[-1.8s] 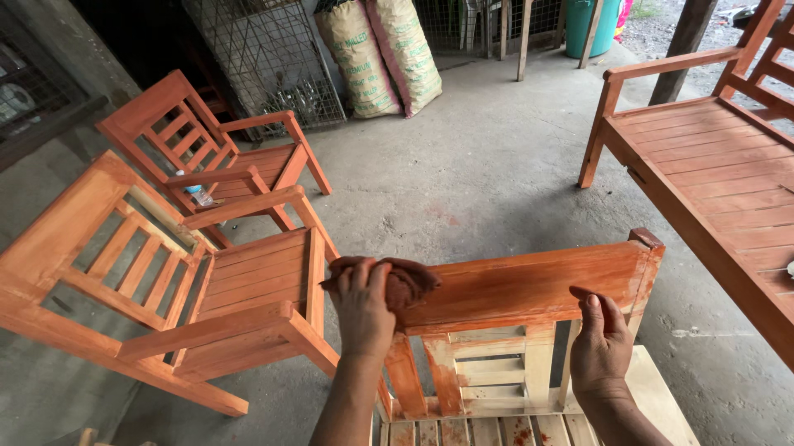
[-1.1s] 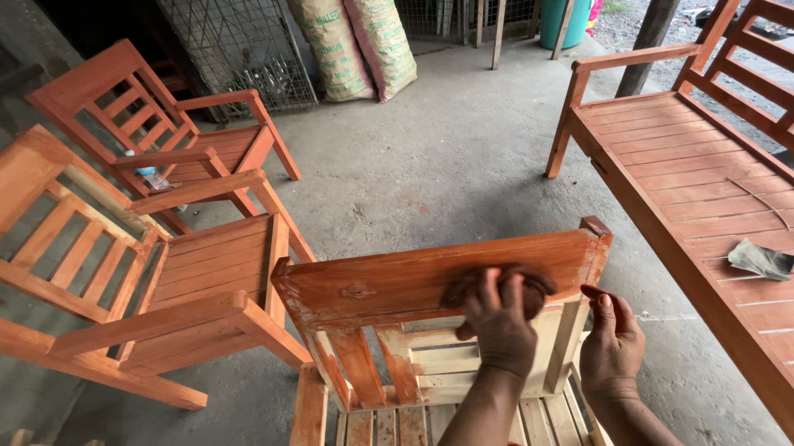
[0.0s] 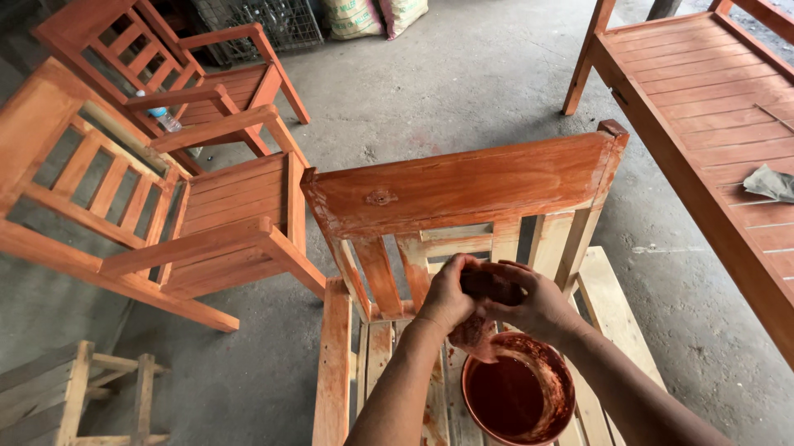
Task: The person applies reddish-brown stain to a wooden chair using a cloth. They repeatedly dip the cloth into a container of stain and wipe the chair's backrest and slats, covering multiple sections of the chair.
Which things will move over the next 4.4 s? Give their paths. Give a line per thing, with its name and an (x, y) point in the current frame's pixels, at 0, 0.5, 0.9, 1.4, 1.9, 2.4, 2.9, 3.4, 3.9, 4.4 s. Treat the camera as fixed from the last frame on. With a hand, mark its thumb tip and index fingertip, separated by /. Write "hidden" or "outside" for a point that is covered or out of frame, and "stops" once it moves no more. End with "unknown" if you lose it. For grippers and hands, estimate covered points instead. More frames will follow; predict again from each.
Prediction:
stain-soaked brown cloth: (484, 297) (512, 366) (527, 364) (535, 428) (552, 424) (546, 383) (515, 363) (542, 402) (529, 367) (535, 413)
reddish plastic stain bucket: (517, 389) (517, 389) (535, 392) (561, 424) (579, 426) (548, 402) (539, 401) (566, 411) (551, 404) (557, 408)
left hand: (488, 298)/(480, 266) (498, 373)/(476, 329) (483, 381)/(467, 372) (521, 402)/(485, 362) (546, 387)/(510, 361) (502, 388)/(474, 375) (495, 389)/(462, 371) (526, 388)/(492, 369) (509, 376)/(476, 363) (513, 378)/(484, 368)
right hand: (481, 312)/(485, 267) (522, 361)/(523, 344) (532, 360)/(534, 338) (518, 424)/(517, 406) (542, 417)/(540, 412) (554, 396)/(558, 399) (524, 353)/(521, 340) (539, 404)/(537, 410) (540, 359)/(538, 351) (533, 422)/(527, 414)

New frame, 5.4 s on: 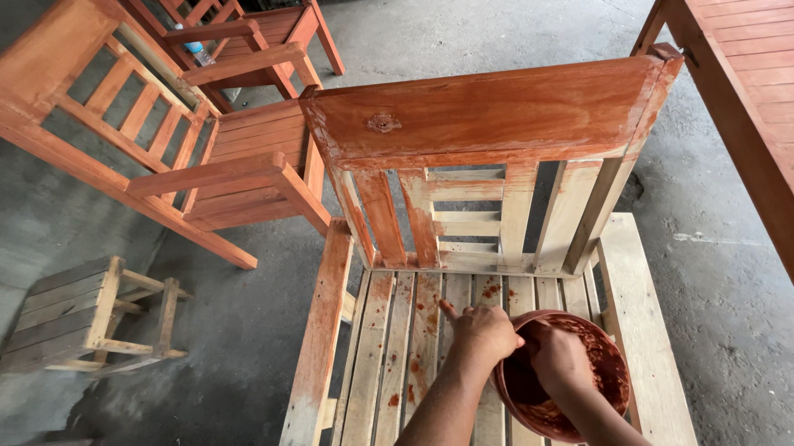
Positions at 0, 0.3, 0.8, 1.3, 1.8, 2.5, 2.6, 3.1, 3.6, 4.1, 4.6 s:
stain-soaked brown cloth: (533, 342) (528, 344) (511, 319) (525, 319) (521, 318) (530, 325) (528, 321) (526, 326) (527, 334) (529, 338) (532, 303)
reddish plastic stain bucket: (561, 377) (539, 362) (516, 353) stops
left hand: (525, 341)/(497, 330) (497, 330)/(472, 330) (504, 347)/(505, 297) (510, 303)/(508, 289) (494, 271)/(489, 285) (514, 287)/(507, 295) (509, 287)/(508, 295) (502, 286)/(509, 300) (506, 299)/(511, 311) (539, 323)/(515, 299) (546, 261)/(545, 252)
right hand: (529, 336)/(526, 333) (521, 340)/(527, 331) (529, 301)/(524, 300) (544, 281)/(513, 305) (531, 278)/(511, 291) (536, 273)/(501, 298) (530, 274)/(503, 290) (537, 289)/(527, 298) (535, 290)/(520, 301) (538, 292)/(516, 307) (552, 271)/(515, 286)

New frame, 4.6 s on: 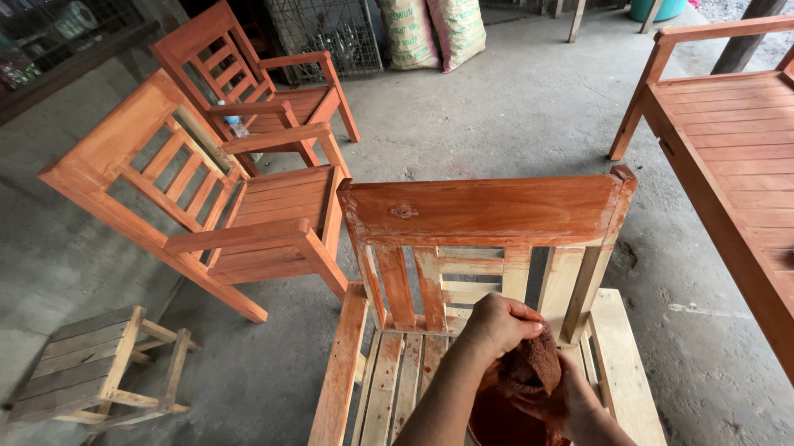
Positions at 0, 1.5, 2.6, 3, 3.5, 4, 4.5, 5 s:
stain-soaked brown cloth: (533, 369) (375, 208) (604, 206) (598, 203) (484, 211) (378, 217) (387, 228) (520, 233)
left hand: (545, 329)/(543, 321) (383, 196)/(359, 185) (636, 229)/(639, 211) (616, 230)/(633, 204) (492, 232)/(501, 205) (389, 239)/(379, 215) (415, 239)/(390, 228) (534, 261)/(548, 235)
right hand: (551, 340)/(517, 352) (497, 251)/(472, 254) (712, 260)/(670, 260) (686, 257)/(645, 260) (628, 264)/(596, 264) (577, 260)/(550, 263) (591, 259)/(561, 264) (622, 267)/(590, 270)

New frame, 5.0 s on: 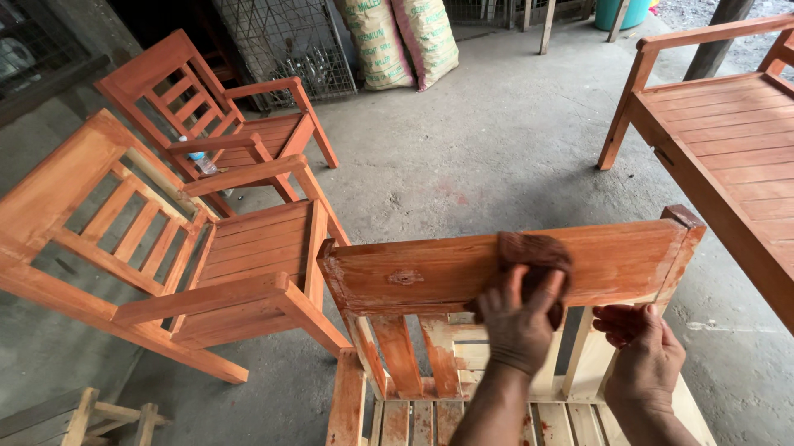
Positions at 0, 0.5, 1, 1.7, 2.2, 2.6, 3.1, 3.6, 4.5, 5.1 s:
stain-soaked brown cloth: (531, 270) (369, 290) (393, 287) (623, 254) (573, 262) (461, 257) (394, 248) (403, 242) (432, 296) (439, 310)
reddish plastic stain bucket: hidden hidden outside outside outside outside outside outside outside (573, 432)
left hand: (550, 301)/(564, 272) (372, 288)/(355, 270) (403, 293)/(379, 275) (640, 292)/(661, 269) (566, 291)/(588, 287) (466, 295)/(474, 276) (396, 277)/(403, 252) (418, 261)/(415, 241) (443, 304)/(445, 287) (449, 331)/(446, 303)
right hand: (655, 306)/(617, 309) (601, 307)/(570, 312) (623, 285)/(581, 280) (753, 301)/(699, 299) (681, 328)/(644, 324) (642, 355)/(606, 346) (610, 336)/(578, 335) (569, 319)/(544, 332) (535, 345)/(542, 331) (535, 336)/(533, 321)

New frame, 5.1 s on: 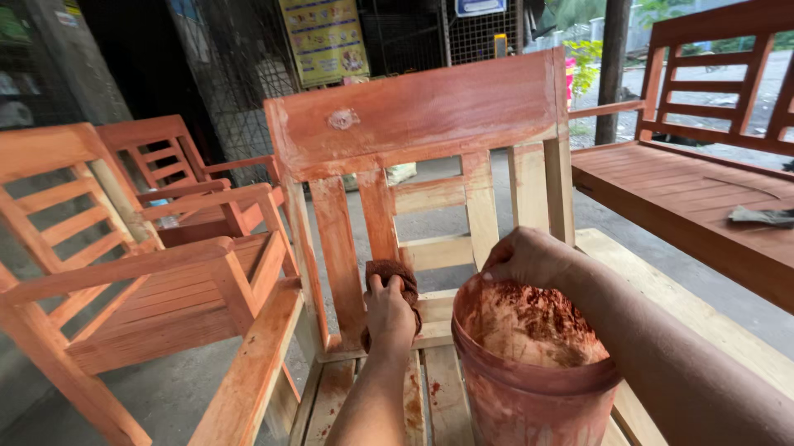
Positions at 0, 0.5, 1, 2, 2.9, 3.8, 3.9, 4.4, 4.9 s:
stain-soaked brown cloth: (392, 290) (392, 304) (398, 313) (358, 307) (388, 292) (378, 283) (385, 288) (417, 293) (421, 306)
reddish plastic stain bucket: (541, 359) (544, 350) (577, 330) (567, 306) stops
left hand: (403, 314)/(400, 284) (404, 312)/(400, 289) (363, 272)/(384, 262) (383, 313)/(372, 285) (400, 319)/(409, 279) (420, 258)/(417, 228) (426, 262)/(413, 235) (421, 260)/(414, 241) (421, 262)/(425, 256)
right hand: (488, 279)/(485, 271) (498, 295)/(494, 293) (529, 264)/(523, 250) (424, 313)/(433, 305) (423, 306)/(426, 301) (433, 307)/(432, 309) (438, 304)/(438, 305) (438, 312)/(441, 311) (439, 312)/(442, 310)

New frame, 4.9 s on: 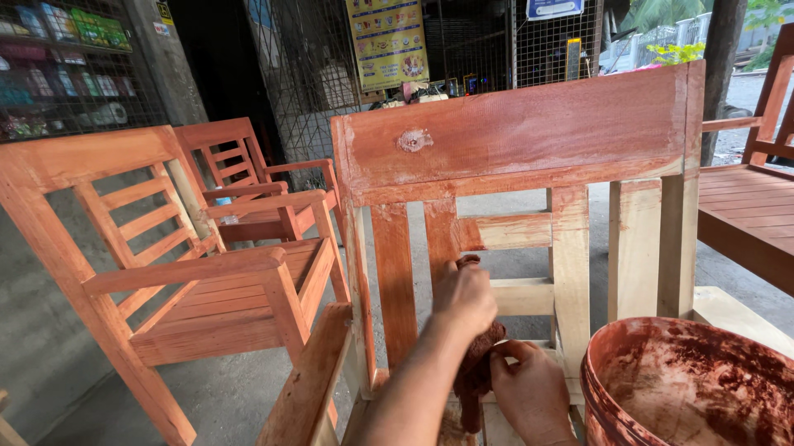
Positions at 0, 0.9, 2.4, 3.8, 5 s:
stain-soaked brown cloth: (476, 341) (529, 296) (506, 308) (518, 329) (482, 285)
reddish plastic stain bucket: (692, 393) (692, 393) (692, 393) (678, 403) (679, 396)
left hand: (480, 292)/(484, 285) (541, 283)/(545, 279) (538, 278)/(538, 278) (528, 293)/(537, 282) (476, 243)/(485, 233)
right hand: (498, 352)/(501, 349) (506, 358)/(516, 360) (601, 241)/(591, 260) (585, 329)/(590, 331) (586, 325)/(595, 331)

